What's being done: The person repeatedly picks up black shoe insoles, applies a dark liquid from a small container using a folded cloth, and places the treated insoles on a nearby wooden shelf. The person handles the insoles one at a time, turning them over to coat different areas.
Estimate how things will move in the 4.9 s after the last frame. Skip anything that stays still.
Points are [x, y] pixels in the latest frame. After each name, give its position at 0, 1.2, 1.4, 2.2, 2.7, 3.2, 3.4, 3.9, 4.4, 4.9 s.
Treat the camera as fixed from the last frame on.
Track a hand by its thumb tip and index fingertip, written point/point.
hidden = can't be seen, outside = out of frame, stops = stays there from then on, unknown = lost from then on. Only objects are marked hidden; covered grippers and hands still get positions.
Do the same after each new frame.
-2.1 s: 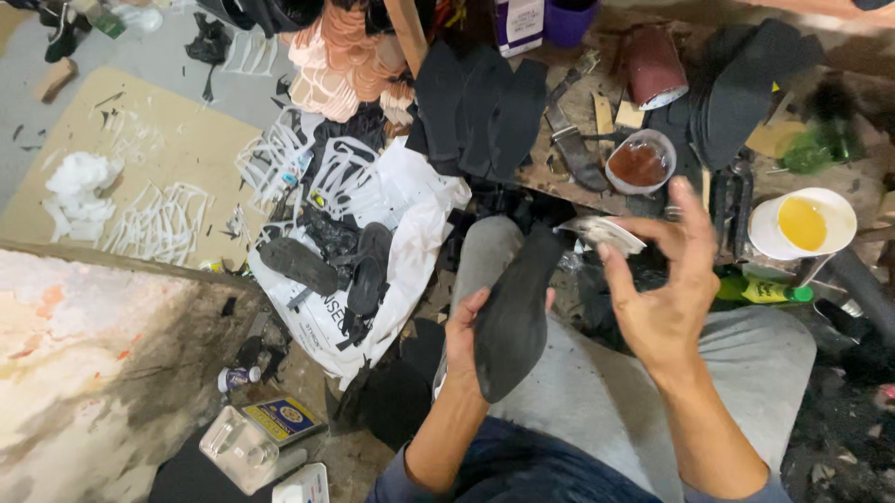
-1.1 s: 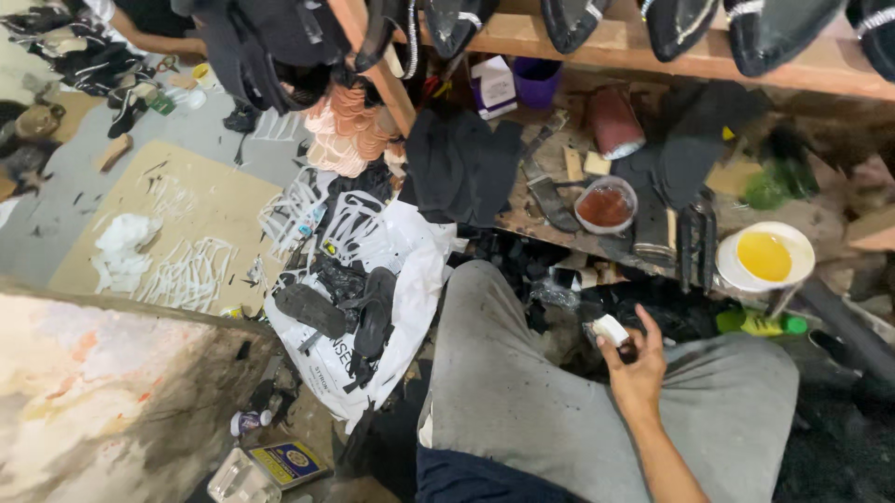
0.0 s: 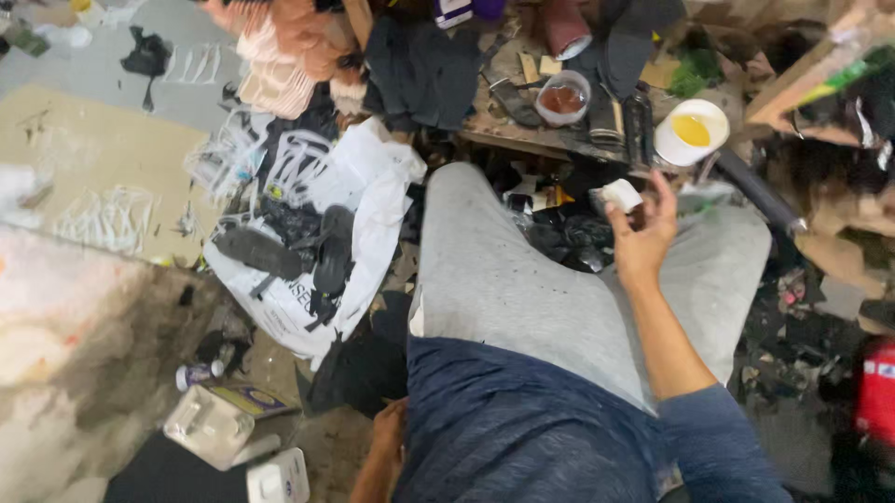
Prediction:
folded white glue cloth: [617, 197] [558, 185] [561, 191] [557, 190] hidden hidden hidden hidden [551, 201] [557, 200]
black insole: hidden hidden hidden hidden hidden hidden hidden hidden [601, 58] [639, 88]
stack of black insoles: [629, 42] [629, 42] [629, 42] [641, 38] [646, 30] [652, 37] [639, 40] [642, 34] [610, 65] [631, 84]
left hand: [402, 397]/[417, 389] [377, 302]/[379, 293] [472, 178]/[478, 164] [656, 59]/[611, 4] [653, 55]/[635, 9] [655, 55]/[635, 22] [637, 57]/[618, 29] [638, 54]/[622, 28] [589, 67]/[585, 59] [631, 117]/[609, 80]
right hand: [609, 209]/[655, 175] [564, 202]/[555, 161] [573, 198]/[551, 168] [570, 197]/[552, 170] [562, 201]/[558, 191] [561, 189]/[553, 179] [558, 193]/[556, 179] [556, 199]/[553, 183] [563, 201]/[548, 185] [548, 184]/[549, 161]

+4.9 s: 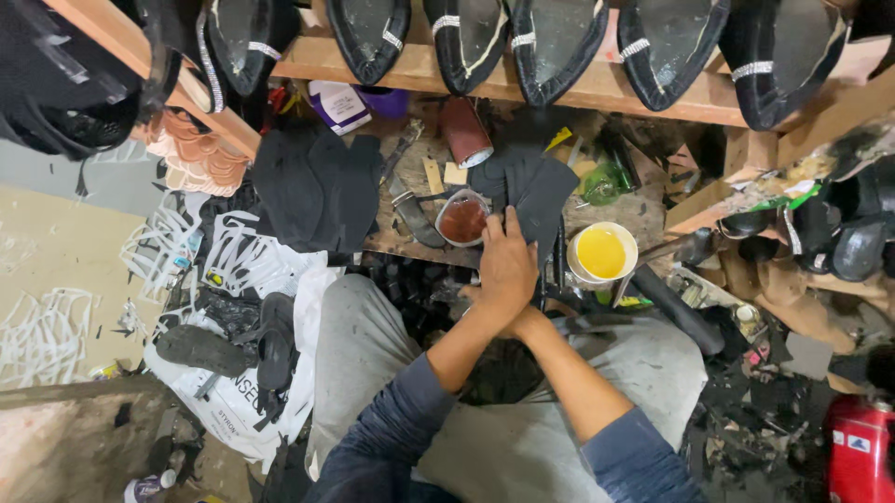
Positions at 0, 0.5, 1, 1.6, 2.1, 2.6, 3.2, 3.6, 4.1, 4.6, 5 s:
folded white glue cloth: [475, 321] [478, 328] [481, 334] [443, 224] [444, 225] [377, 317] [328, 377] [326, 373] [282, 497] [291, 467] [452, 217]
black insole: [538, 217] [543, 210] [408, 317] [247, 455] [264, 435] [347, 372] [365, 370] [373, 361] [323, 324] [300, 312] [236, 360]
stack of black insoles: [531, 210] [533, 202] [486, 210] stops
left hand: [534, 247]/[506, 208] [545, 256]/[530, 199] [382, 340]/[398, 298] [203, 438]/[250, 379] [235, 412]/[262, 360] [322, 330]/[355, 283] [341, 327]/[361, 288] [345, 316]/[376, 275] [281, 293]/[322, 259] [259, 286]/[308, 249] [164, 377]/[233, 308]
right hand: [463, 305]/[464, 276] [469, 311]/[464, 295] [491, 344]/[464, 307] [453, 233]/[443, 177] [453, 234]/[444, 176] [381, 339]/[426, 267] [350, 383]/[363, 329] [347, 390]/[363, 344] [332, 462]/[288, 461] [329, 454]/[316, 386] [462, 228]/[472, 167]

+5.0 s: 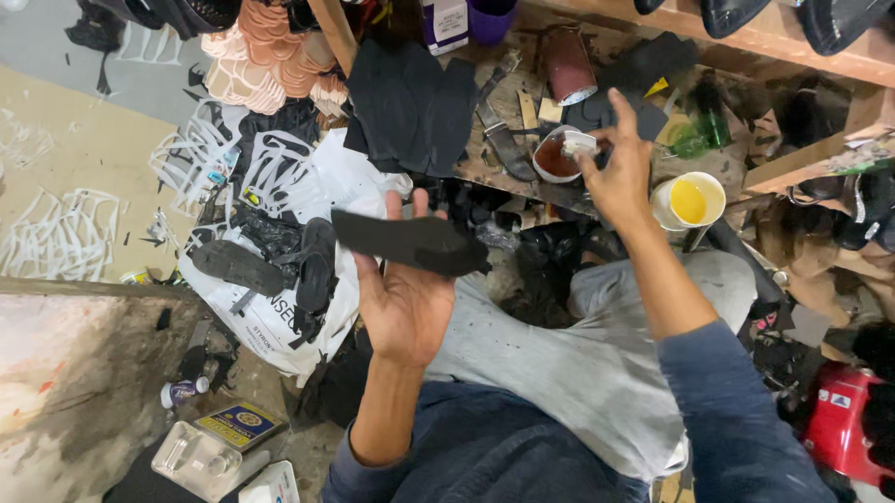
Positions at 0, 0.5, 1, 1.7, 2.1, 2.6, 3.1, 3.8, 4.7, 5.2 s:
folded white glue cloth: [578, 144] [573, 138] [538, 220] [523, 262] [500, 311] [505, 300] [545, 247] [535, 242] [529, 228] [527, 214]
black insole: [411, 242] [451, 285] [506, 270] [513, 265] [503, 240] [502, 227] [500, 221] [503, 231] [477, 258] [486, 295]
left hand: [354, 246]/[405, 195] [428, 259]/[452, 217] [483, 241]/[511, 197] [435, 218]/[523, 193] [409, 208]/[506, 178] [437, 203]/[494, 174] [473, 224]/[492, 173] [473, 242]/[488, 184] [449, 254]/[469, 210] [463, 283]/[480, 232]
right hand: [582, 157]/[616, 94] [573, 153]/[607, 86] [540, 230]/[607, 156] [528, 275]/[580, 215] [509, 317]/[545, 266] [510, 315]/[560, 270] [543, 258]/[620, 207] [536, 249]/[599, 195] [531, 238]/[590, 180] [539, 213]/[592, 139]

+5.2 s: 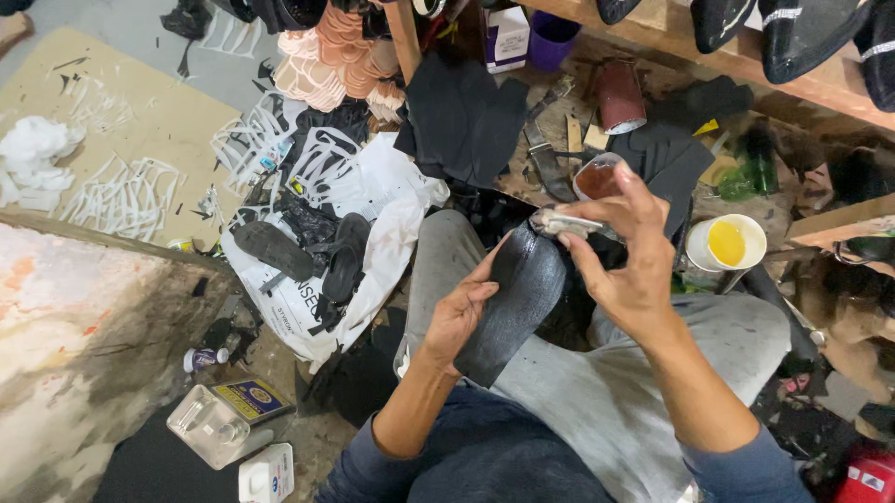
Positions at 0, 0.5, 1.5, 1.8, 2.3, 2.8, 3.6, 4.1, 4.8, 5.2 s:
folded white glue cloth: [566, 224] [497, 300] [657, 284] [675, 304] [694, 338] [605, 289] [647, 290] [634, 290] [641, 295] [647, 294]
black insole: [513, 300] [413, 264] [449, 275] [436, 259] [450, 228] [550, 211] [666, 128] stops
reddish-brown sandpaper roll: [620, 96] [620, 96] [620, 96] [620, 96] [620, 96] [620, 96] [617, 109] [621, 122] [851, 215] [820, 219]
left hand: [494, 284]/[517, 238] [389, 272]/[391, 240] [440, 275]/[441, 266] [408, 255]/[419, 248] [410, 223]/[435, 207] [516, 193]/[539, 183] [649, 105]/[647, 80] [633, 130]/[628, 78] [853, 239]/[871, 216] [824, 219]/[827, 195]
right hand: [578, 226]/[641, 159] [507, 310]/[538, 249] [638, 293]/[720, 278] [655, 317]/[744, 310] [672, 348]/[766, 343] [601, 297]/[616, 261] [639, 301]/[661, 267] [628, 299]/[646, 265] [632, 304]/[650, 275] [640, 307]/[658, 275]

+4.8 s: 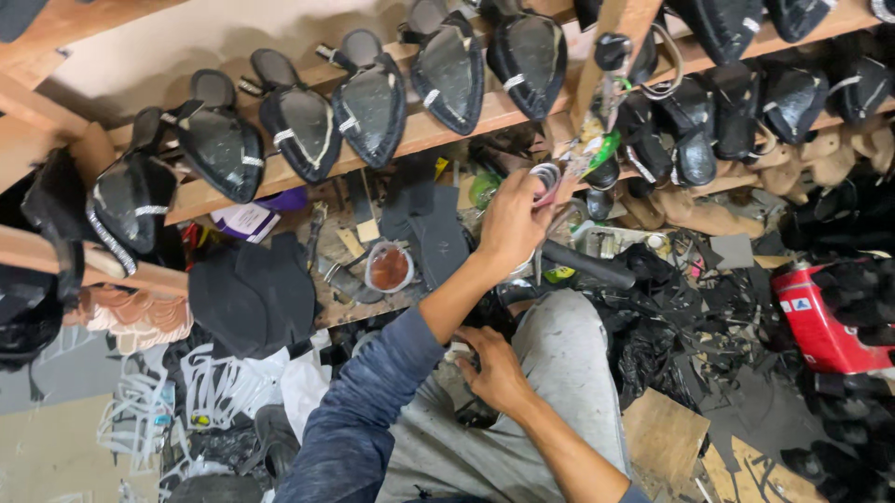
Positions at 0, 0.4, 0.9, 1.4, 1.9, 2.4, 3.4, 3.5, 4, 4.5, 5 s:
folded white glue cloth: [460, 351] [459, 351] [455, 349] [459, 346] [434, 372] [394, 410] [378, 442] [360, 482] outside [366, 376] [369, 391]
black insole: [406, 196] [406, 196] [422, 188] [405, 217] [366, 350] [379, 363] [396, 375] [392, 376] [400, 357] [406, 368] [401, 341]
left hand: [549, 208]/[542, 188] [531, 200]/[519, 183] [426, 159]/[411, 150] [396, 199]/[413, 188] [300, 335]/[360, 296] [294, 333]/[394, 295] [293, 334]/[408, 323] [292, 338]/[407, 332] [301, 323]/[399, 319] [315, 329]/[410, 319] [324, 316]/[392, 306]
right hand: [460, 362]/[455, 330] [463, 363]/[455, 329] [456, 361]/[448, 326] [460, 356]/[454, 323] [443, 387]/[467, 329] [416, 402]/[398, 372] [404, 446]/[370, 435] [404, 452]/[362, 450] [374, 496]/[329, 490] [401, 367]/[365, 354] [392, 384]/[377, 343]

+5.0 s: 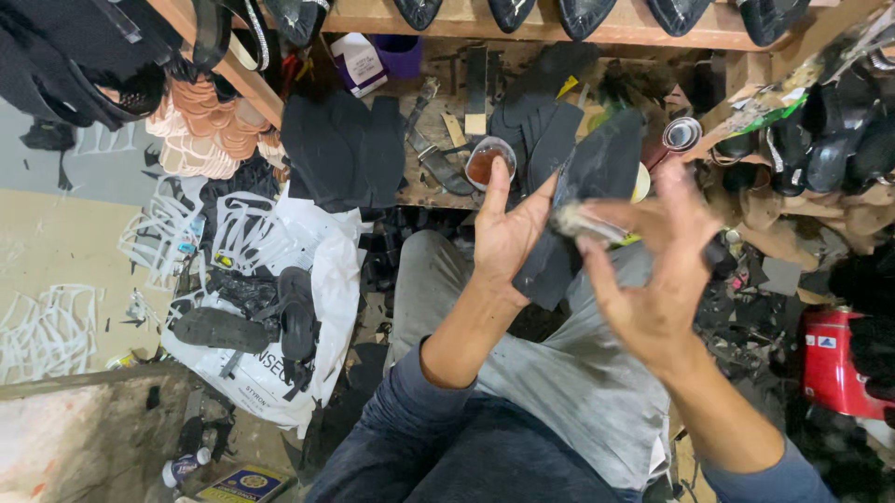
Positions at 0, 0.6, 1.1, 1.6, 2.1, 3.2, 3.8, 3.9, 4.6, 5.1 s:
folded white glue cloth: [587, 224] [555, 290] [604, 290] [605, 282] [560, 272] [558, 268] [579, 277] [593, 257] [481, 164] [481, 157]
black insole: [587, 203] [532, 182] [492, 104] [480, 72] [477, 76] [448, 77] stops
black insole: [552, 147] [552, 147] [552, 147] [552, 147] [552, 147] [552, 147] [552, 166] [510, 189] [370, 321] [397, 291]
left hand: [494, 162]/[588, 167] [499, 174]/[522, 131] [458, 88]/[481, 81] [524, 164]/[530, 144] [559, 104]/[517, 65] [531, 118]/[527, 87] [560, 151]/[552, 116] [501, 182]/[502, 151] [341, 300]/[373, 270] [378, 258]/[405, 220]
right hand: [585, 233]/[673, 161] [557, 300]/[640, 261] [601, 305]/[671, 257] [603, 297]/[662, 251] [557, 283]/[589, 240] [556, 278]/[584, 236] [576, 288]/[606, 246] [588, 273]/[624, 234] [488, 173]/[480, 125] [482, 180]/[515, 114]

